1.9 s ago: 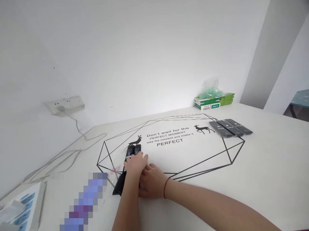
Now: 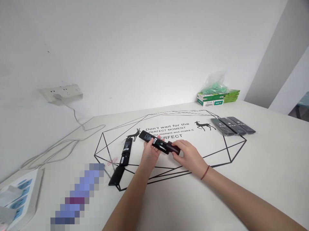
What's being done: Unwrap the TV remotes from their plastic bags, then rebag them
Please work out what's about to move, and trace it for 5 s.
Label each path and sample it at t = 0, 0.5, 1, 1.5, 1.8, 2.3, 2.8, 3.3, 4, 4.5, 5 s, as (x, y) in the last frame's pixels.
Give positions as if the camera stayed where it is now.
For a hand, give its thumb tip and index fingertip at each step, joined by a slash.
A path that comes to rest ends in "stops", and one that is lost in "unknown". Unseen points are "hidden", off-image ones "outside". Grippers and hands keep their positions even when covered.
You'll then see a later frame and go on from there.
black TV remote: (154, 142) (160, 142) (159, 144) (161, 144) (162, 144) (169, 140) (171, 146) (171, 145) (163, 152) stops
black battery cover: (173, 149) (171, 149) (164, 151) (167, 153) (169, 153) hidden hidden hidden hidden hidden hidden
clear plastic bag: (113, 157) (113, 157) (113, 157) (113, 157) (113, 157) (113, 157) (109, 154) (113, 147) (133, 141) (126, 137) (133, 129)
left hand: (154, 139)/(152, 137) (158, 138)/(157, 135) (156, 139)/(164, 139) (160, 139)/(165, 139) (163, 141)/(163, 138) (170, 146)/(162, 134) (114, 157)/(114, 154) (111, 144)/(112, 144) (120, 137)/(120, 137) (122, 136)/(122, 137) (137, 134)/(139, 134)
right hand: (175, 153)/(172, 149) (173, 153)/(168, 148) (170, 160)/(163, 151) (172, 160)/(164, 153) (170, 160)/(165, 149) (172, 158)/(171, 148) (170, 161)/(174, 156) (169, 161)/(174, 156) (170, 168)/(167, 160) stops

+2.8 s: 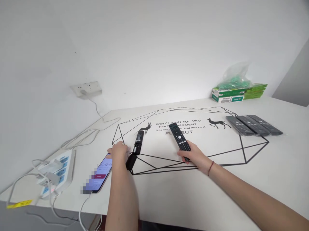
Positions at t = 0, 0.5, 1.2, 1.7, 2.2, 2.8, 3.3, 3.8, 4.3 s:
black TV remote: (180, 139) (180, 139) (172, 145) (170, 146) (171, 144) (171, 144) (174, 141) (178, 135) (175, 138)
clear plastic bag: (124, 142) (126, 136) (144, 132) (138, 129) (144, 121) (147, 127) (150, 122) (148, 128) (147, 128)
left hand: (128, 145)/(127, 143) (125, 134)/(126, 134) (133, 128)/(133, 128) (134, 127)/(134, 128) (148, 126)/(150, 126) (153, 128)/(150, 126) (158, 127)/(158, 129) (156, 129)/(152, 128) (156, 128)/(155, 129)
right hand: (178, 153)/(183, 149) (177, 153)/(182, 149) (178, 160)/(175, 153) (178, 161)/(174, 153) (179, 160)/(175, 152) (182, 159)/(176, 151) (184, 155)/(176, 145) (185, 150)/(179, 138) (186, 152)/(178, 142)

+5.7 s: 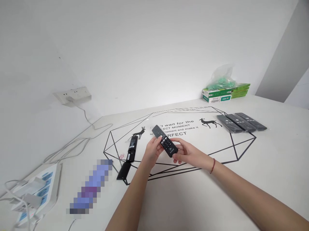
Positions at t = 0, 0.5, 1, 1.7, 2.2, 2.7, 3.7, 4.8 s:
black TV remote: (165, 141) (170, 129) (166, 127) (169, 124) (171, 127) (173, 130) (168, 129) (280, 114)
clear plastic bag: (161, 135) (170, 129) (166, 127) (169, 124) (170, 127) (173, 130) (168, 129) (280, 114)
left hand: (163, 136)/(163, 136) (177, 146)/(174, 142) (176, 145)/(172, 141) (173, 146)/(173, 148) (172, 145)/(173, 146) (175, 144)/(170, 146) (172, 141)/(166, 141) (170, 146)/(171, 145)
right hand: (173, 156)/(169, 141) (177, 145)/(172, 139) (177, 144)/(176, 137) (175, 144)/(175, 146) (179, 143)/(174, 132) (183, 142)/(174, 134) (174, 143)/(172, 147) (282, 120)/(282, 124)

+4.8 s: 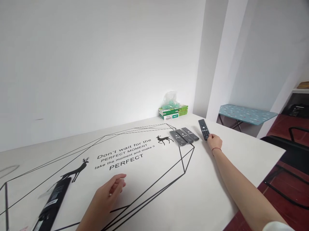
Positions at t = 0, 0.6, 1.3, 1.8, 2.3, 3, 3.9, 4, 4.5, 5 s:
black TV remote: (204, 130) (196, 134) (196, 136) stops
black TV remote: (54, 202) (54, 202) (52, 205) (62, 201) (70, 204) (96, 179) (89, 186) (88, 186) (91, 187) (90, 190)
black battery cover: outside outside hidden hidden hidden (125, 196) (106, 207) (106, 206) (107, 198) (103, 199)
clear plastic bag: (204, 130) (196, 134) (196, 136) stops
left hand: (122, 183)/(124, 180) (122, 183)/(126, 183) (61, 202)/(55, 201) (58, 202)/(56, 197) (75, 203)/(73, 194) (96, 179)/(98, 172) (78, 179)/(91, 169) (77, 180)/(91, 168) (78, 182)/(94, 167) (78, 183)/(93, 169)
right hand: (207, 134)/(207, 136) (202, 133)/(204, 133) outside outside outside (127, 196)/(125, 192) (108, 211)/(101, 200) (110, 208)/(102, 198) (113, 199)/(104, 193) (112, 200)/(101, 192)

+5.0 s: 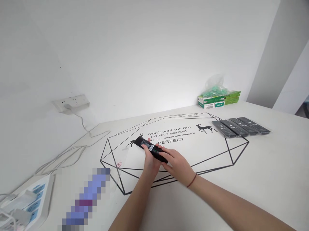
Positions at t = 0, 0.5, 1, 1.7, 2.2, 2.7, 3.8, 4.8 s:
black TV remote: (151, 150) (152, 150) (154, 150) (169, 148) (171, 149) (169, 152) (161, 156) (160, 157)
clear plastic bag: (120, 160) (120, 160) (120, 160) (120, 160) (123, 158) (132, 157) (126, 148) (127, 147)
left hand: (143, 144)/(149, 138) (144, 142)/(152, 138) (149, 141)/(157, 140) (167, 147)/(169, 142) (124, 165)/(125, 159) (136, 152)/(135, 154) (120, 146)/(118, 145) (122, 145)/(120, 144)
right hand: (164, 161)/(158, 153) (164, 165)/(157, 153) (162, 165)/(158, 157) (168, 163)/(166, 152) (171, 162)/(170, 157) (171, 165)/(170, 160) (166, 168)/(168, 168) (168, 167)/(168, 166)

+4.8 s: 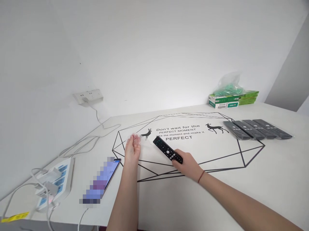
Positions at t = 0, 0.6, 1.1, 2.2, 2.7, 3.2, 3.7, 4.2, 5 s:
black TV remote: (168, 151) (166, 153) (167, 153) (168, 151) (171, 141) (174, 139) (173, 136) (171, 132) (174, 127)
clear plastic bag: (137, 139) (139, 138) (140, 137) (164, 146) (171, 140) (175, 139) (174, 136) (173, 131) (177, 127)
left hand: (133, 137)/(131, 136) (135, 137)/(131, 138) (136, 136)/(133, 136) (162, 139)/(163, 139) (174, 144)/(175, 145) (178, 148)/(178, 148) (177, 146)/(179, 146) (180, 147)/(178, 143) (177, 147)/(169, 131)
right hand: (175, 161)/(175, 161) (174, 163)/(174, 163) (174, 164)/(175, 164) (173, 168)/(170, 151) (175, 158)/(172, 146) (177, 153)/(175, 145) (180, 150)/(174, 143) (181, 149)/(175, 141) (181, 147)/(175, 136)

